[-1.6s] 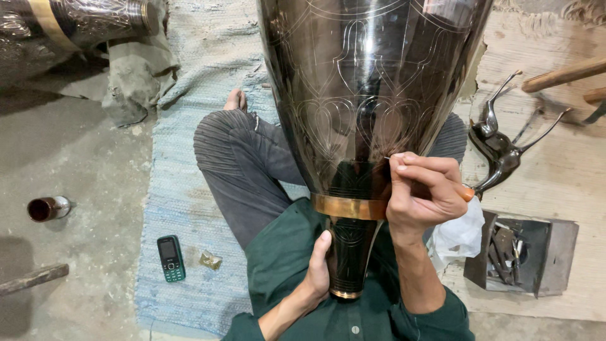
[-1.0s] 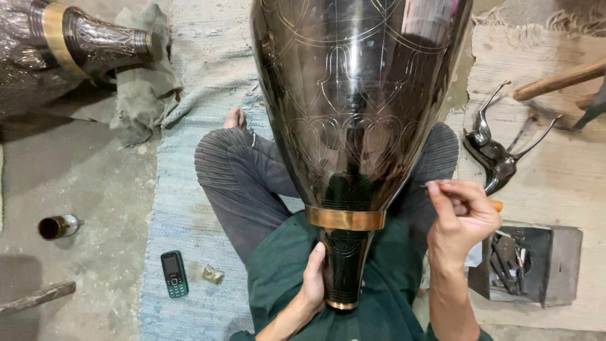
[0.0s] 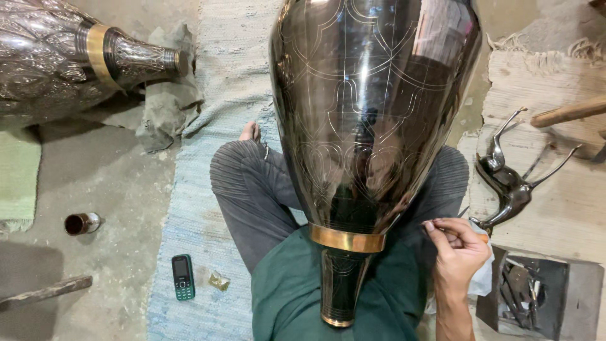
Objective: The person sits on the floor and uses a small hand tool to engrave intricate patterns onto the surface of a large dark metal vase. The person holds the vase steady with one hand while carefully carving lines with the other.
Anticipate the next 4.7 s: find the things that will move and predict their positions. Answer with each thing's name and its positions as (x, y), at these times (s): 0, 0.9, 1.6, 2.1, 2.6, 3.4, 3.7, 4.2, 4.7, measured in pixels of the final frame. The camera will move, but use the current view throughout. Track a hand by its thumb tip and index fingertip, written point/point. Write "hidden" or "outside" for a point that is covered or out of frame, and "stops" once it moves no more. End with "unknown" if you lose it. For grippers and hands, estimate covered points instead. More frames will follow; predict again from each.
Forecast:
large dark metal vase with brass band: (365, 133) (369, 132) (368, 136) (369, 136) (383, 131) (380, 124) (384, 118) stops
engraving tool with orange handle: (457, 232) (459, 138) (458, 130) (454, 128) (421, 126) (398, 97) (393, 94) stops
left hand: (245, 333)/(244, 329) (290, 210)/(271, 186) (322, 257)/(337, 242) (322, 261)/(347, 247) (327, 261)/(377, 259) (346, 278)/(371, 264) (349, 274)/(374, 259) (352, 275)/(374, 256) (351, 274)/(372, 251)
right hand: (429, 224)/(437, 221) (420, 139)/(431, 135) (410, 125)/(419, 128) (409, 124)/(418, 128) (382, 130)/(385, 123) (364, 110)/(362, 101) (361, 104)/(356, 100) (368, 104)/(356, 104) (365, 106)/(352, 107)

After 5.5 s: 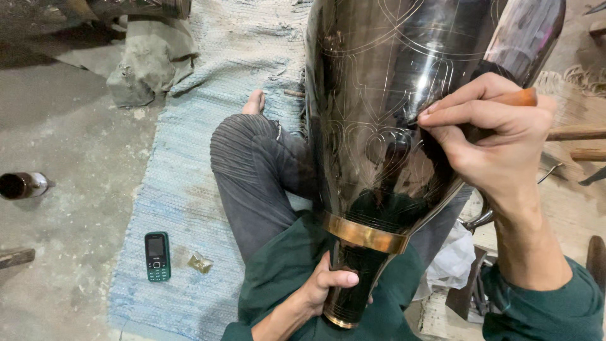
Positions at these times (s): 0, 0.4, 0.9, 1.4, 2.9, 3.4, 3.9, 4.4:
engraving tool with orange handle: (478, 109) (479, 118) (483, 125) (493, 129) (502, 139) (491, 141) (489, 143) (487, 149)
right hand: (435, 115)/(427, 114) (435, 121)/(430, 120) (439, 127)/(433, 126) (447, 123)/(454, 121) (456, 114)/(469, 118) (446, 118)/(457, 121) (445, 122)/(457, 125) (442, 128)/(452, 131)

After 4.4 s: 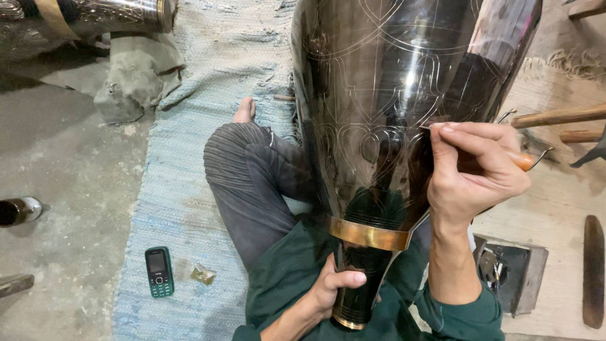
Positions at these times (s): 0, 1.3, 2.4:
engraving tool with orange handle: (480, 145) (474, 143) (495, 61)
right hand: (434, 126)/(445, 130) (428, 128)/(438, 135) (447, 73)/(445, 71)

